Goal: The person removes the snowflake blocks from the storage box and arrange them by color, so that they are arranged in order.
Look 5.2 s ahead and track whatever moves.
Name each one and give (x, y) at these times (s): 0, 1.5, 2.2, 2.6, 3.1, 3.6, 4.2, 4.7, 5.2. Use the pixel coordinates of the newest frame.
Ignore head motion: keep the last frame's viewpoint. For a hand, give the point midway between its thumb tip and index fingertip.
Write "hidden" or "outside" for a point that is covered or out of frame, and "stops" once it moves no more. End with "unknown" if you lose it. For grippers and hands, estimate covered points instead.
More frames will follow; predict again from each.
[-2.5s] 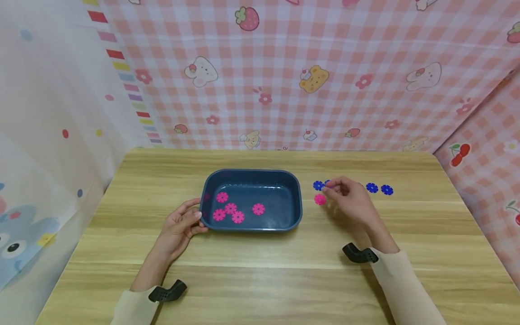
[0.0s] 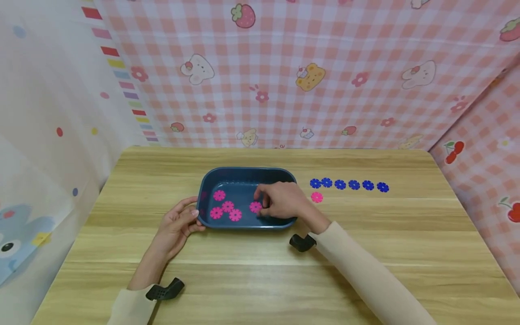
pink snowflake block: (255, 208) (255, 202) (267, 185) (285, 182) (305, 184) (321, 187) (329, 193) (329, 196) (329, 198)
right hand: (256, 204) (259, 199) (269, 183) (286, 181) (305, 183) (320, 186) (328, 191) (330, 197) (332, 199)

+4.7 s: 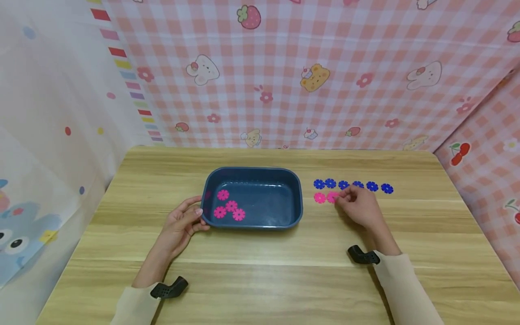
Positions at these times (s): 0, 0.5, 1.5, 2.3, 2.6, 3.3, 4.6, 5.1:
right hand: (334, 198) (335, 200) (322, 194) (305, 189) (298, 188) (279, 179) (240, 204) (240, 209)

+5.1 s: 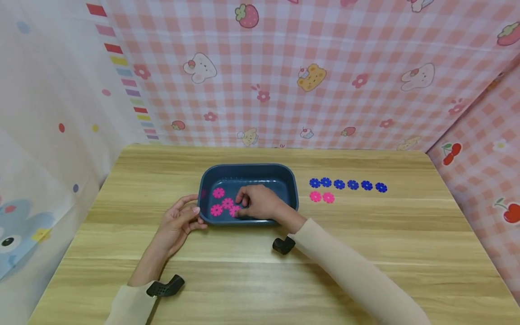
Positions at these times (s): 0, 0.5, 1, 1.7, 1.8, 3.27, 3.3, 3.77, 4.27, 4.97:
pink snowflake block: (235, 211) (238, 211) (239, 210) (260, 203) (264, 203) (320, 184) (321, 184) (334, 185) (345, 189) (340, 197)
right hand: (236, 207) (240, 207) (241, 204) (262, 200) (265, 200) (319, 182) (320, 182) (332, 182) (343, 187) (339, 194)

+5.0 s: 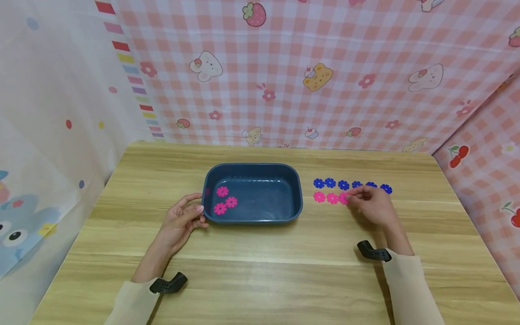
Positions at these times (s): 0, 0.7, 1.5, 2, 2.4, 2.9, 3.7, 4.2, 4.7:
right hand: (344, 195) (346, 199) (341, 190) (323, 191) (318, 190) (308, 183) (271, 181) (248, 190) (236, 196)

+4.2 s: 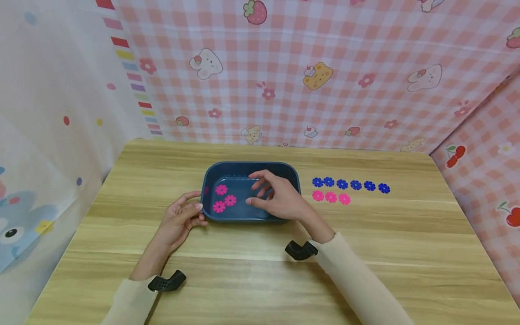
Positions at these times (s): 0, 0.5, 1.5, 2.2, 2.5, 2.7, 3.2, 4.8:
pink snowflake block: (230, 200) (230, 200) (232, 202) (232, 202) (233, 199) (235, 198) (243, 196) (297, 183)
right hand: (248, 188) (235, 195) (231, 200) (235, 198) (237, 194) (239, 194) (246, 193) (297, 182)

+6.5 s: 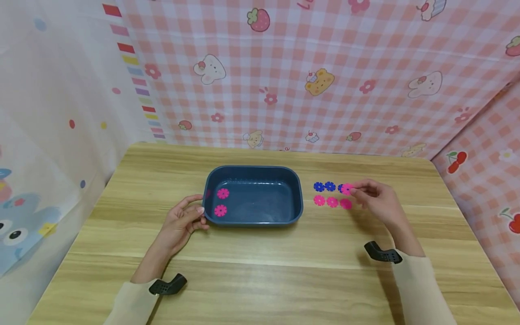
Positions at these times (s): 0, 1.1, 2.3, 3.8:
pink snowflake block: (347, 190) (361, 205) hidden (361, 207)
right hand: (346, 188) (361, 203) (331, 182) (257, 191)

